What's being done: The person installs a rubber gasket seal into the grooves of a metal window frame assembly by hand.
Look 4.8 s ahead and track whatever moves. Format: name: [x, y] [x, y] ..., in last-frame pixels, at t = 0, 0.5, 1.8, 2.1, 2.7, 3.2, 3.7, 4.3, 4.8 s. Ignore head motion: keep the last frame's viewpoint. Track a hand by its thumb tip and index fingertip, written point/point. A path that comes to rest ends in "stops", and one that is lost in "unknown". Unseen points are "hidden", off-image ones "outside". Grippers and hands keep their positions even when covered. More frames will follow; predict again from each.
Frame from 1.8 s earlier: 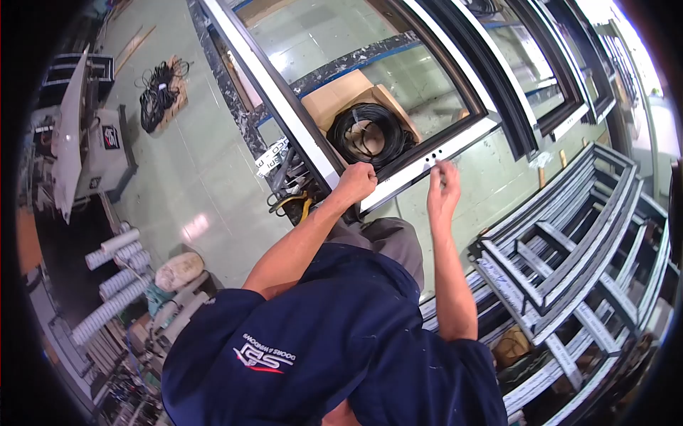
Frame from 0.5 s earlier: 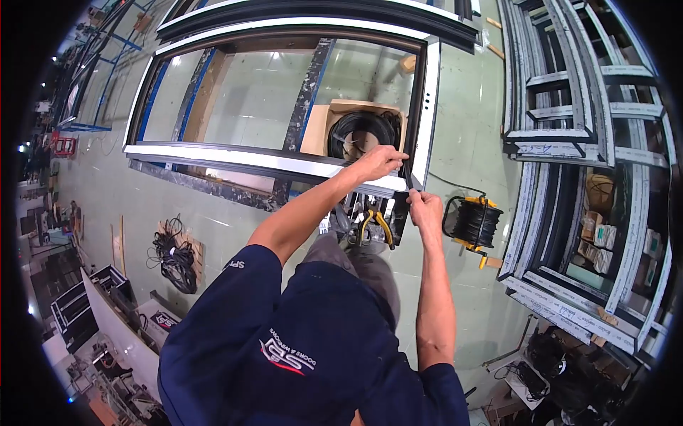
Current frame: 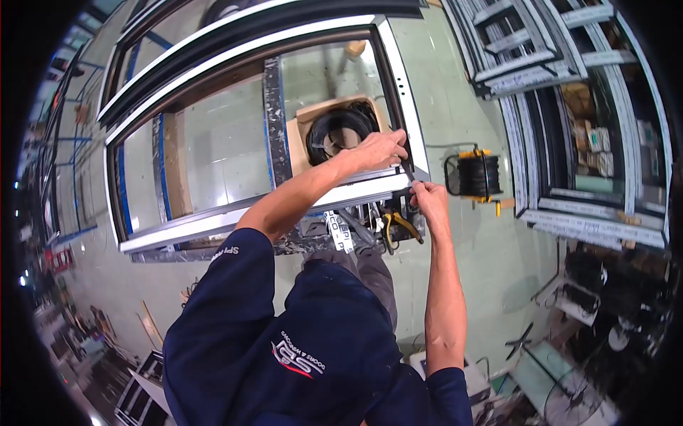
black rubber gasket strip: [409, 170] [410, 169] [408, 147] [421, 159] [445, 138] [428, 131] [406, 116] [404, 119] [400, 108]
yellow-handled cutting pliers: [396, 225] [396, 225] [396, 225] [396, 225] [396, 220] [412, 213] [383, 171] [335, 227] [384, 146]
left hand: [397, 163]/[402, 157] [398, 162]/[406, 158] [400, 145]/[403, 140] [408, 144]/[404, 148] [431, 124]/[431, 130] [415, 132]/[414, 134] [389, 116]/[379, 124] [384, 120]/[374, 127] [382, 108]/[374, 115]
right hand: [416, 182]/[413, 193] [417, 181]/[416, 192] [409, 154]/[408, 158] [418, 178]/[439, 172] [392, 239]/[407, 223] [402, 225]/[403, 210] [375, 187]/[374, 172] [339, 236]/[320, 225] [371, 151]/[381, 143]

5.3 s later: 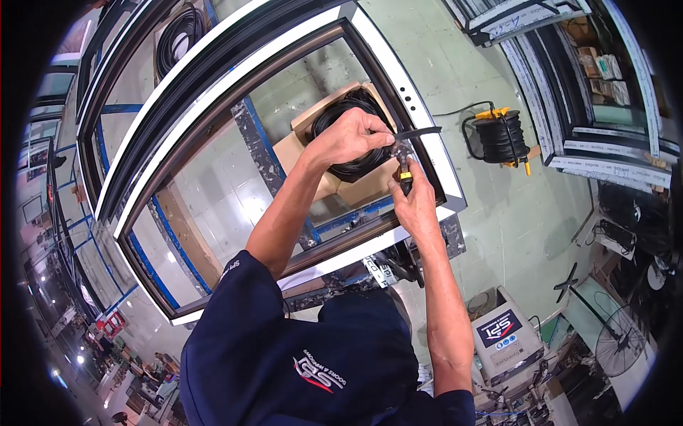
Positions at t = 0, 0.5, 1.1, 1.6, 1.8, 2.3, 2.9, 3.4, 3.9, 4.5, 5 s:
black rubber gasket strip: [414, 133] [412, 138] [411, 136] [411, 135] [411, 136] [411, 136] [417, 134] [431, 151] [449, 187] [457, 190] [451, 180]
yellow-handled cutting pliers: [404, 173] [404, 178] [404, 175] [403, 175] [404, 176] [404, 177] [414, 172] [471, 258] [421, 247] [429, 253] [429, 253]
left hand: [390, 141]/[389, 144] [391, 148]/[387, 150] [388, 147]/[383, 149] [386, 148]/[388, 146] [388, 148]/[388, 146] [389, 147]/[388, 147] [407, 131]/[407, 147] [420, 164]/[417, 168] [430, 200]/[436, 189] [442, 199]/[436, 185] [447, 197]/[441, 187]
right hand: [394, 182]/[404, 160] [395, 184]/[403, 164] [395, 182]/[402, 161] [395, 181]/[401, 161] [394, 182]/[401, 162] [395, 182]/[401, 163] [400, 183]/[409, 179] [458, 273]/[465, 253] [421, 268]/[429, 241] [506, 250]/[500, 233] [490, 184]/[474, 169]

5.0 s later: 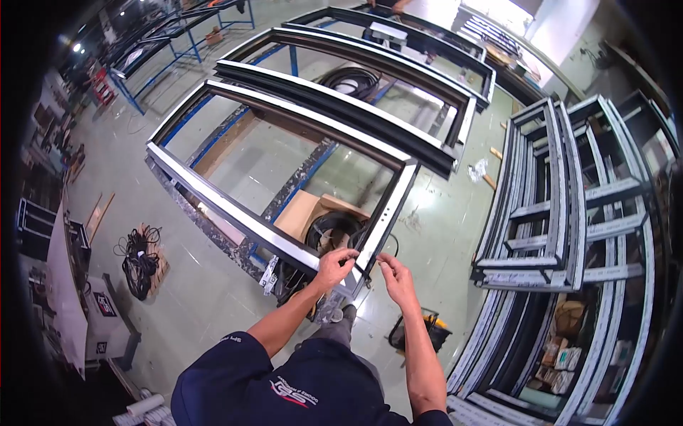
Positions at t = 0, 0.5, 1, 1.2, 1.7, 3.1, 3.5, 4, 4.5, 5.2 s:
black rubber gasket strip: [364, 257] [351, 255] [362, 266] [346, 262] [342, 268] [347, 263] [346, 264] [343, 265] [343, 264] [337, 260]
left hand: [353, 262]/[356, 255] [348, 260]/[349, 254] [368, 287]/[373, 293] [344, 281]/[350, 285] [336, 276]/[334, 278] [340, 270]/[334, 274] [339, 269]/[335, 273] [337, 268]/[335, 272] [338, 269]/[335, 271] [328, 254]/[327, 255]
right hand: [381, 265]/[380, 256] [355, 254]/[353, 253] [359, 244]/[359, 242] [350, 244]/[350, 244] [347, 263]/[346, 257] [352, 256]/[351, 254] [352, 258]/[351, 254] [348, 263]/[346, 258] [350, 264]/[348, 259] [340, 265]/[339, 262]

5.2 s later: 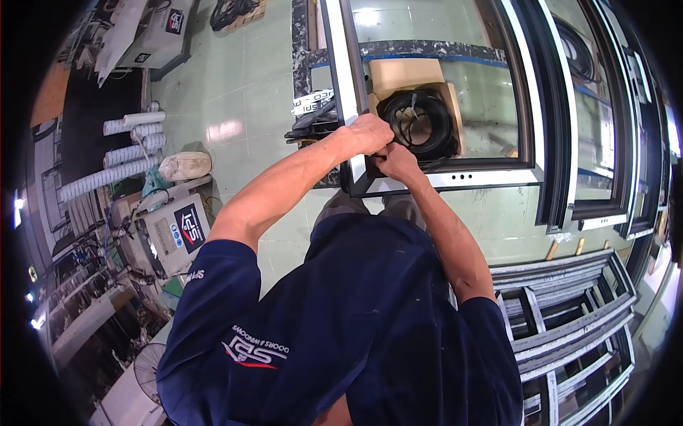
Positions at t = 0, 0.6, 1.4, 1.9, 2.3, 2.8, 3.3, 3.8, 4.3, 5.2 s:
black rubber gasket strip: [379, 155] [380, 158] [362, 109] [369, 105] [368, 96] [362, 90] [365, 109] [380, 161] [379, 164] [385, 168]
left hand: [375, 143]/[374, 142] [381, 141]/[379, 136] [323, 89]/[320, 88] [350, 86]/[345, 83] [347, 83]/[352, 79] [353, 79]/[355, 77] [359, 82]/[363, 82] [361, 120]/[363, 115] [370, 160]/[367, 143] [373, 169]/[372, 153]
right hand: [376, 162]/[380, 157] [381, 154]/[381, 150] [370, 150]/[376, 150] [371, 132]/[372, 135] [367, 119]/[371, 124] [366, 102]/[366, 110] [365, 107]/[367, 121] [386, 167]/[396, 164] [384, 171]/[389, 165] [399, 169]/[399, 164]

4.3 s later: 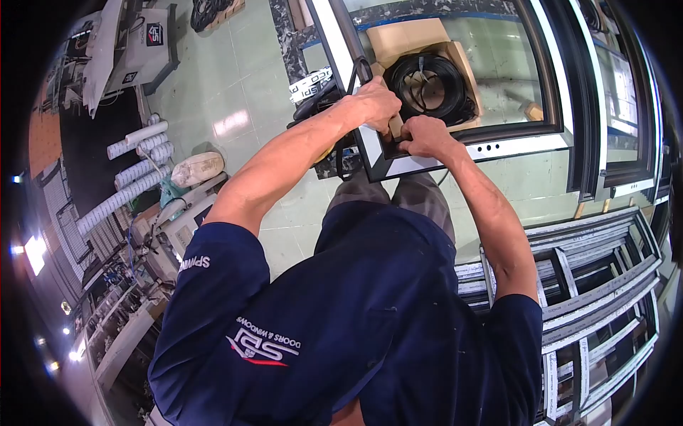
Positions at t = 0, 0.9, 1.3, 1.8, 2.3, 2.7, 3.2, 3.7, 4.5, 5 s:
left hand: [384, 139]/[379, 120] [389, 148]/[385, 131] [385, 138]/[386, 133] [380, 131]/[391, 126] [381, 128]/[384, 126] [408, 108]/[408, 115] [383, 147]/[383, 131] [364, 81]/[367, 76] [383, 121]/[391, 110] [387, 144]/[388, 130]
right hand: [402, 150]/[406, 141] [418, 145]/[418, 140] [414, 145]/[411, 139] [419, 143]/[418, 133] [406, 146]/[409, 140] [409, 147]/[410, 142] [412, 135]/[416, 133] [420, 134]/[422, 133] stops

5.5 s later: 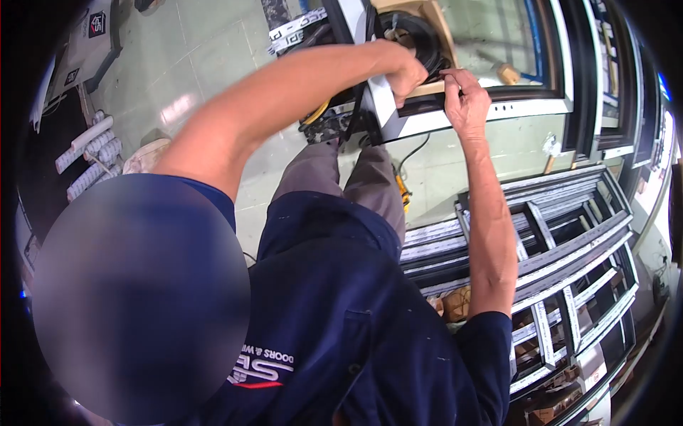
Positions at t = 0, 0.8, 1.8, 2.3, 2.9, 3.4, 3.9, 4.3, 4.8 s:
black rubber gasket strip: [423, 100] [460, 95] [482, 96] [487, 92] [480, 92] [488, 92] [477, 95] [469, 96] [483, 93]
left hand: [397, 108]/[390, 93] [432, 98]/[420, 93] [467, 95]/[457, 92] [477, 94]/[463, 91] [467, 95]/[451, 94] [478, 90]/[448, 91] [458, 97]/[434, 97] [441, 100]/[427, 94] [472, 92]/[446, 89]
right hand: [451, 76]/[446, 73] [497, 87]/[493, 83] [509, 75]/[510, 85] [509, 73]/[510, 84] [506, 72]/[508, 83] [502, 72]/[505, 83] stops

